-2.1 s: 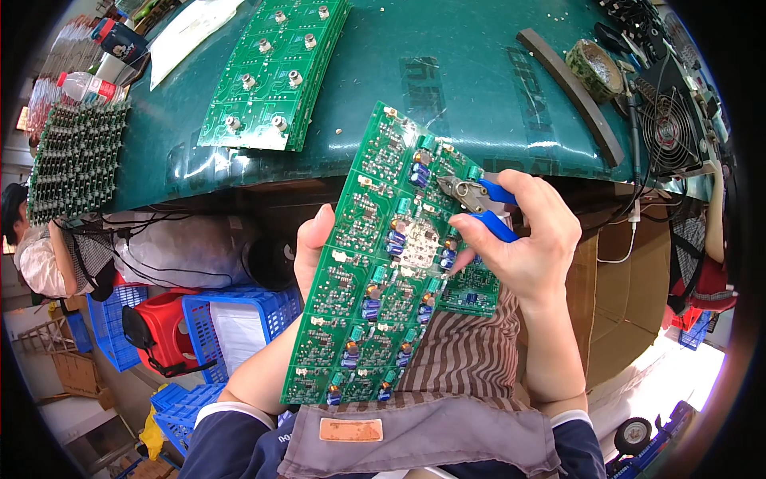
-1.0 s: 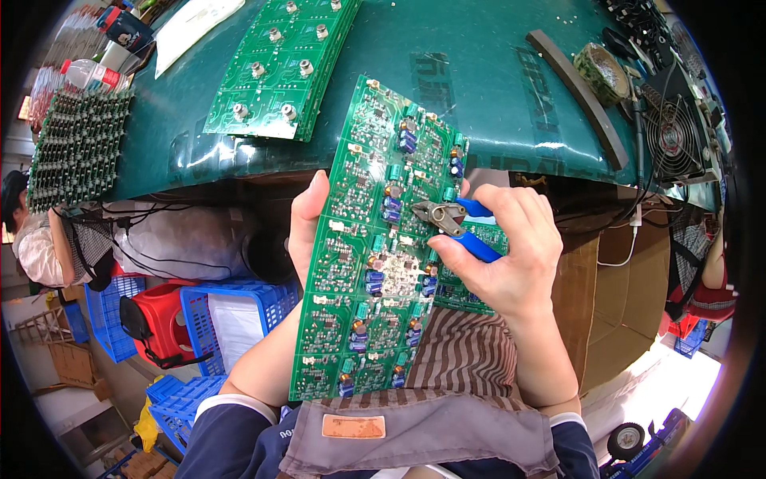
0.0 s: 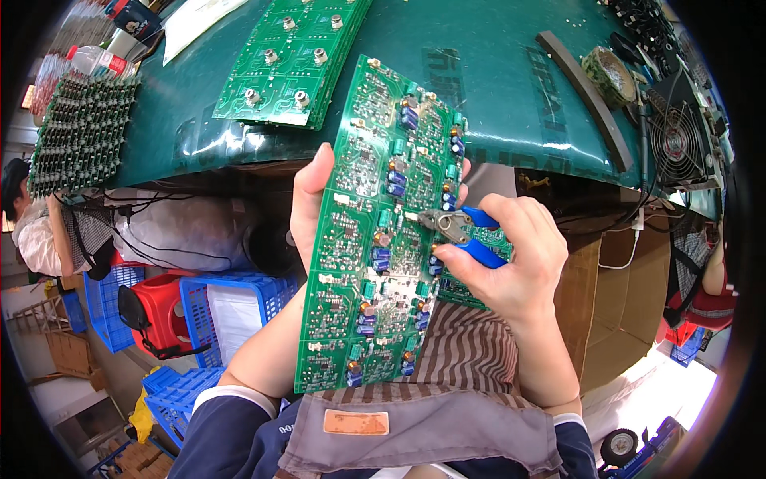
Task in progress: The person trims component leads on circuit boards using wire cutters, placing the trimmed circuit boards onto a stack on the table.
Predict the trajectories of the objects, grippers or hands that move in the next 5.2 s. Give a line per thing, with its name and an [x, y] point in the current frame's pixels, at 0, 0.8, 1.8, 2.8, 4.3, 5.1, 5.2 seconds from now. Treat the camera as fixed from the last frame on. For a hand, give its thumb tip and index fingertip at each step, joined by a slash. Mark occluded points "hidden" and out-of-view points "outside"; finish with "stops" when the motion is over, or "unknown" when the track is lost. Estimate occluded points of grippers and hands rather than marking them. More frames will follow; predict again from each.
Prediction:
blue-handled wire cutters: [462, 230] [452, 244] [451, 245] [452, 271] [451, 300] stops
green circuit board panel: [383, 225] [386, 219] [390, 217] [396, 199] [387, 181] stops
left hand: [327, 135]/[431, 128] [334, 128]/[433, 128] [344, 120]/[438, 123] [344, 80]/[440, 86] [335, 65]/[420, 72] stops
right hand: [438, 248]/[482, 207] [427, 264]/[470, 223] [428, 268]/[469, 223] [426, 290]/[472, 243] [425, 322]/[468, 275] stops

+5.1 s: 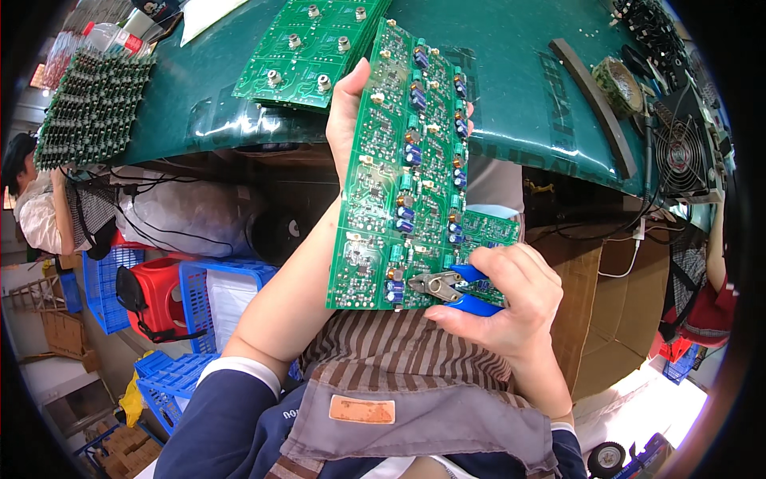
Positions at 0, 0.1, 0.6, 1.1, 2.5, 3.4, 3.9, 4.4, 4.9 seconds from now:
blue-handled wire cutters: [452, 287] [454, 288] [455, 290] [428, 276] [439, 267] [448, 268] [438, 283] [452, 227] [445, 230]
green circuit board panel: [405, 165] [401, 163] [405, 164] [413, 162] [426, 155] [419, 159] [421, 160] [425, 172] [425, 172]
left hand: [366, 55]/[443, 71] [363, 55]/[440, 70] [365, 55]/[437, 69] [369, 54]/[434, 62] [386, 80]/[440, 73] [370, 60]/[429, 59] [370, 58]/[431, 60] [376, 65]/[447, 73] [377, 66]/[447, 76]
right hand: [425, 308]/[472, 263] [427, 308]/[474, 265] [426, 310]/[474, 264] [401, 300]/[448, 245] [423, 287]/[454, 241] [418, 294]/[464, 243] [407, 314]/[456, 255] [423, 255]/[472, 200] [413, 262]/[462, 208]

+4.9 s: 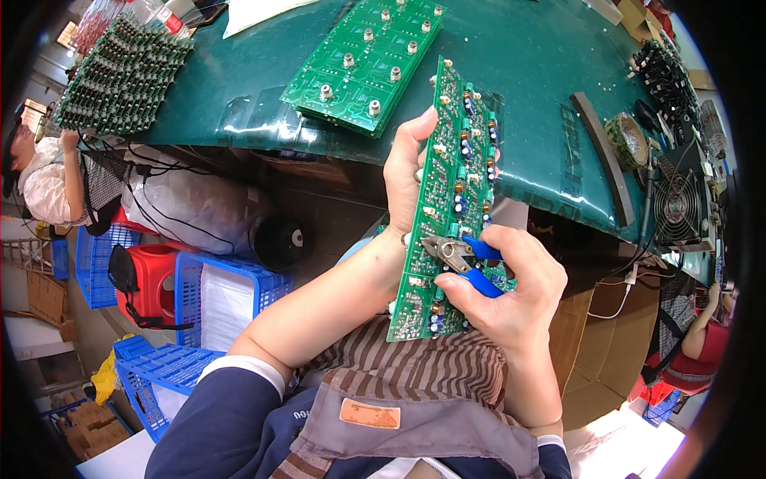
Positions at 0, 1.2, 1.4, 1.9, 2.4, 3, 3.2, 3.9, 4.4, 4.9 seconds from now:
blue-handled wire cutters: [463, 256] [474, 257] [483, 226] [485, 234] [483, 240] [514, 204] [509, 196] [500, 207] [498, 212] [514, 202]
green circuit board panel: [452, 202] [456, 209] [465, 228] [466, 229] [465, 230] [469, 241] [468, 244] [467, 249] [465, 248] [463, 254]
left hand: [425, 100]/[484, 119] [432, 111]/[490, 131] [446, 130]/[503, 151] [451, 134]/[508, 156] [444, 133]/[511, 155] [452, 147]/[514, 168] [454, 155]/[512, 172] [454, 160]/[515, 173] [448, 159]/[507, 173] [449, 172]/[506, 184]
right hand: [431, 282]/[480, 238] [448, 277]/[492, 236] [454, 248]/[502, 210] [455, 255]/[503, 216] [450, 262]/[500, 224] [481, 222]/[527, 196] [484, 209]/[529, 184] [481, 221]/[523, 192] [470, 225]/[516, 200] [484, 214]/[530, 195]

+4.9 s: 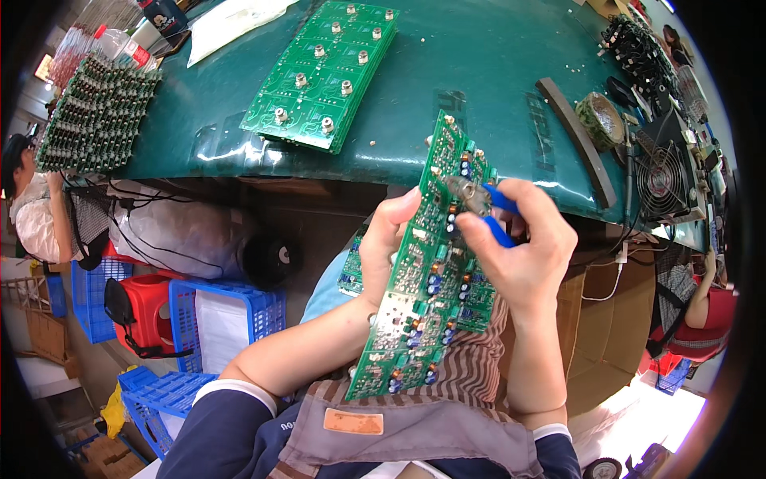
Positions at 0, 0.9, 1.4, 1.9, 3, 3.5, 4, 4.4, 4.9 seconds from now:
blue-handled wire cutters: [482, 201] [479, 179] [479, 184] [512, 254] [494, 290] [490, 289] [488, 299] [495, 310] [560, 269]
green circuit board panel: [432, 261] [432, 270] [433, 270] [310, 85] [304, 59] [328, 65] [344, 57] [350, 53] [344, 57]
green circuit board panel: [352, 271] [352, 271] [352, 271] [352, 271] [352, 271] [352, 271] [352, 271] [444, 283] [458, 261]
left hand: [409, 180]/[470, 184] [412, 197]/[464, 191] [391, 195]/[459, 192] outside [288, 6]/[291, 7] [309, 19]/[303, 12] [363, 91]/[332, 17] [354, 87]/[330, 18] [358, 65]/[322, 14]
right hand: [451, 217]/[498, 192] [455, 192]/[497, 175] [452, 200]/[494, 184] [494, 263]/[523, 249] [474, 295]/[491, 275] [472, 296]/[489, 276] [473, 304]/[490, 284] [470, 307]/[486, 289] [534, 279]/[523, 250]

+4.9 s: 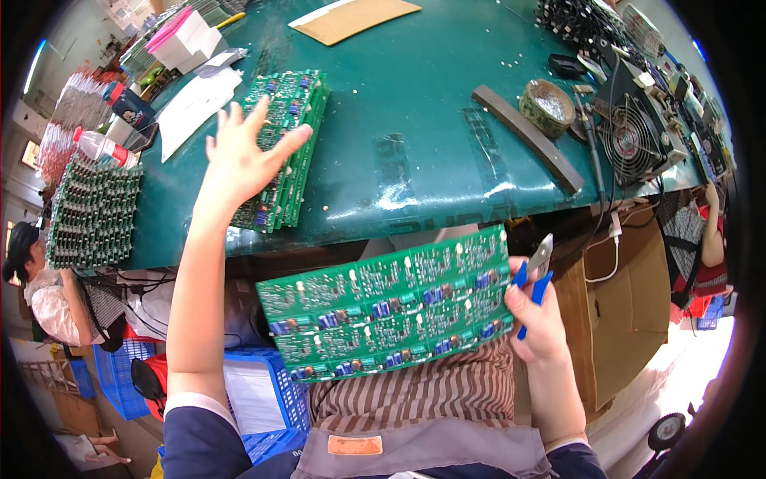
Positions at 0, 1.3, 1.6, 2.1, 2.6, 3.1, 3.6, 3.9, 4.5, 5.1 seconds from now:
blue-handled wire cutters: [535, 273] [469, 239] [467, 242] [464, 243] [458, 247] [440, 274] [438, 276] [437, 278] [434, 277] [424, 297]
green circuit board panel: [389, 307] hidden [385, 304] [388, 304] [386, 303] [378, 300] [378, 299] [378, 299] [377, 295] [368, 284]
right hand: [507, 291]/[496, 265] [445, 268]/[484, 216] [445, 264]/[483, 222] [440, 257]/[481, 224] [434, 264]/[473, 231] [424, 290]/[455, 249] [419, 291]/[453, 253] [417, 300]/[451, 261] [416, 295]/[448, 259] [406, 317]/[435, 273]

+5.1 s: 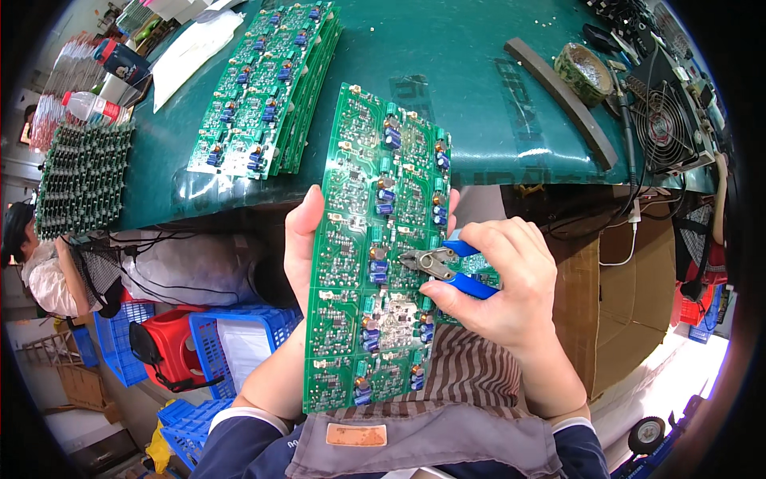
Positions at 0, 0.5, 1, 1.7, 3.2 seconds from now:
blue-handled wire cutters: [445, 265] [440, 264] [441, 266] [443, 288] [441, 286]
green circuit board panel: [378, 244] [380, 242] [381, 241] [373, 224] [382, 219]
left hand: [315, 179]/[422, 163] [317, 171]/[424, 157] [321, 168]/[423, 157] [318, 139]/[407, 133] [333, 123]/[426, 128]
right hand: [422, 287]/[460, 237] [422, 285]/[461, 242] [423, 286]/[460, 242] [418, 312]/[458, 266] [418, 313]/[455, 264]

